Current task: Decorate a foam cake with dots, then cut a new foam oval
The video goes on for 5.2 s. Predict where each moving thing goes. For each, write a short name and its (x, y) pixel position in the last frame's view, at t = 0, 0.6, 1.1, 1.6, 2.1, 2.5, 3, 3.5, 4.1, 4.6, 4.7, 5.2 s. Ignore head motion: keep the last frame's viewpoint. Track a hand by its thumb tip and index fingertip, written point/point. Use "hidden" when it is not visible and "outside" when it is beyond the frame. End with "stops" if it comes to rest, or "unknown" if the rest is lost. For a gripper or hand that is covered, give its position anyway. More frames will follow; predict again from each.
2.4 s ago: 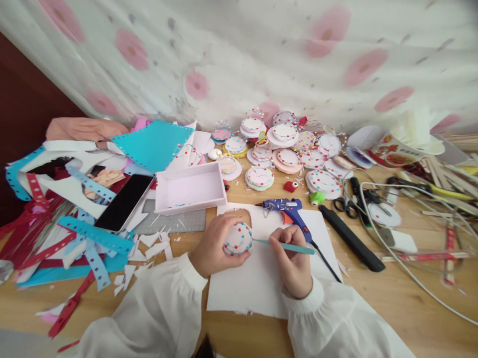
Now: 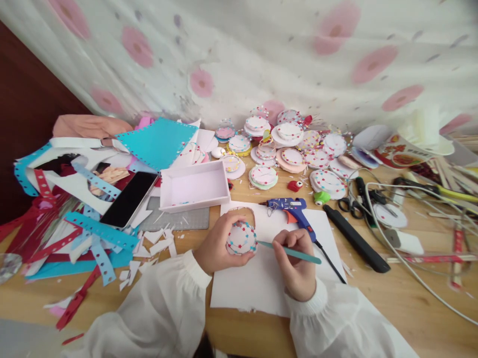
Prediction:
teal tweezers: (291, 252) (289, 252) (292, 248) (300, 238) (271, 256) (268, 258) (268, 258) (268, 258) hidden hidden hidden hidden
blue hot glue gun: (292, 210) (292, 210) (292, 210) (292, 210) (292, 210) (289, 208) (340, 240) (438, 301) (449, 306) stops
left hand: (251, 254)/(247, 219) (250, 254)/(248, 221) (250, 254)/(248, 221) (254, 268)/(245, 214) (236, 261)/(232, 226) (237, 261)/(233, 227) (236, 256)/(235, 230) (236, 255)/(238, 231) (245, 263)/(244, 225) (248, 249)/(239, 217) (247, 250)/(239, 217) (232, 245)/(243, 214)
right hand: (277, 241)/(291, 249) (276, 242)/(289, 250) (279, 239)/(291, 245) (290, 235)/(293, 232) (278, 279)/(273, 254) (287, 218)/(294, 213) unknown

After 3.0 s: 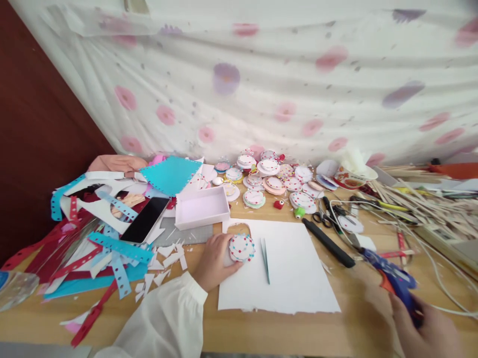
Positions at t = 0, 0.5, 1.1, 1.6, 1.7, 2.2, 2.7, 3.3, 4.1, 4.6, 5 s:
white foam cake with red and blue dots: (241, 248) (242, 247) (244, 249) (241, 244) (241, 245) (244, 242) (244, 246) (239, 245) (236, 256) stops
blue hot glue gun: (319, 242) (382, 274) (399, 283) stops
left hand: (240, 261)/(237, 238) (239, 260)/(240, 238) (247, 265)/(244, 233) (249, 252)/(240, 228) (248, 253)/(240, 227) (238, 241)/(243, 222) (237, 241)/(245, 227) (236, 240)/(243, 228) (241, 257)/(245, 241) stops

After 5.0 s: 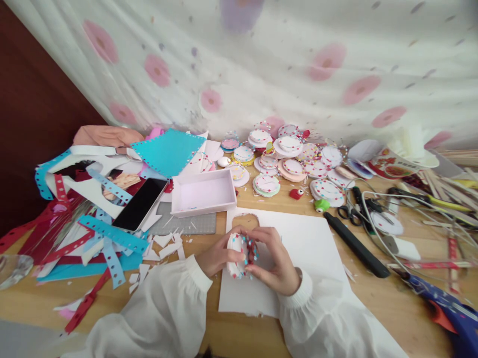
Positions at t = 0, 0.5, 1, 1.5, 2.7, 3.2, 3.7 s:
white foam cake with red and blue dots: (239, 256) (238, 255) (238, 255) (240, 252) (238, 240) (251, 232) (246, 243)
left hand: (245, 259)/(249, 240) (244, 260)/(250, 239) (244, 259)/(250, 239) (244, 252)/(251, 231) (236, 238)/(247, 216) (228, 223)/(232, 211) (229, 220)/(227, 213)
right hand: (247, 267)/(247, 235) (249, 268)/(248, 242) (250, 267)/(247, 249) (253, 256)/(253, 239) (258, 250)/(251, 249) (284, 235)/(278, 230) (294, 141)/(288, 143)

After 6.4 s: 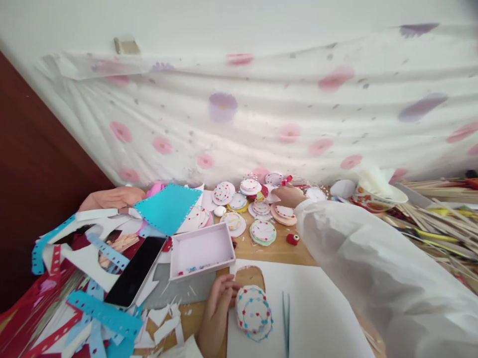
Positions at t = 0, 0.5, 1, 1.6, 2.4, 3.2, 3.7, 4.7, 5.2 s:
white foam cake with red and blue dots: (254, 312) (254, 312) (254, 312) (254, 312) (277, 304) (295, 276) (286, 271) stops
black utility knife: (355, 283) (355, 283) (355, 283) (355, 283) (355, 283) (355, 283) (337, 267) (280, 283) (279, 285)
plain white foam oval: hidden (274, 177) (310, 225) outside outside (246, 343) (238, 341) (238, 305) (241, 311)
left hand: (231, 282)/(234, 277) (234, 286)/(235, 278) (241, 302)/(239, 282) outside/(224, 353) outside/(207, 336) (244, 351)/(248, 337) (245, 349)/(244, 324) (229, 316)/(241, 272) (240, 333)/(247, 275)

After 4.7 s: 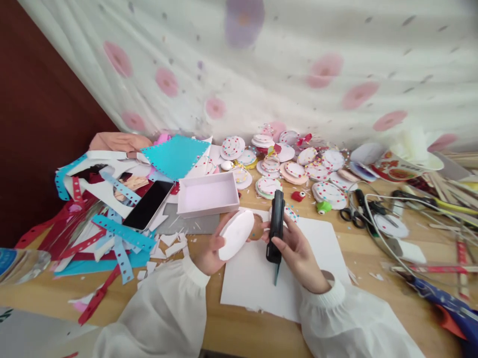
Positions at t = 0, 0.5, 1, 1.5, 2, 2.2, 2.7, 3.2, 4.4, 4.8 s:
black utility knife: (276, 228) (275, 229) (272, 231) (258, 243) (257, 250) (257, 249) (257, 256) (258, 250) (259, 250) (262, 246)
plain white foam oval: (236, 234) (246, 234) (244, 234) (245, 233) (245, 232) (246, 232) (248, 231) (244, 232) (247, 230) (247, 228)
left hand: (227, 239)/(242, 211) (237, 250)/(247, 214) (238, 242)/(241, 209) unknown
right hand: (277, 237)/(276, 210) (281, 238)/(276, 214) (273, 244)/(270, 226) (256, 255)/(255, 240) (255, 260)/(254, 244) (256, 259)/(255, 244) (257, 265)/(255, 249) (257, 260)/(257, 244) (256, 260)/(256, 243) (258, 255)/(258, 240)

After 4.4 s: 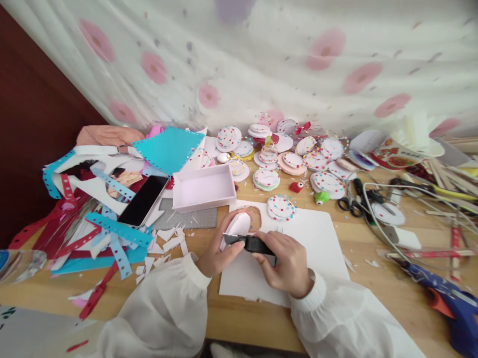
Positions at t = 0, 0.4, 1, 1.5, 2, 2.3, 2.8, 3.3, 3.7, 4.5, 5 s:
white foam cake with red and blue dots: (281, 207) (281, 207) (281, 207) (281, 207) (281, 207) (281, 207) (291, 203) (279, 217) (279, 217) (260, 241) (258, 244)
black utility knife: (255, 245) (258, 240) (312, 222) (333, 248) (333, 234) (336, 236) (345, 240) stops
plain white foam oval: (236, 230) (234, 229) (245, 245) (257, 277) (262, 292) (263, 292) (263, 292) (263, 292) (261, 273) (256, 250) (256, 250)
left hand: (244, 242)/(245, 212) (245, 238)/(246, 211) (243, 228)/(240, 212) (241, 235)/(240, 215) (244, 270)/(252, 245) (247, 271)/(257, 252) (250, 270)/(260, 255) (245, 248)/(248, 229) (271, 283)/(265, 237) (197, 253)/(214, 239) (189, 218)/(203, 211)
right hand: (253, 253)/(253, 237) (255, 248)/(256, 233) (297, 219)/(293, 218) (289, 231)/(290, 224) (306, 230)/(319, 215) (289, 227)/(299, 206) (303, 204)/(306, 221) (290, 220)/(279, 212) (285, 222)/(283, 214) (278, 254)/(267, 223) (279, 247)/(272, 220)

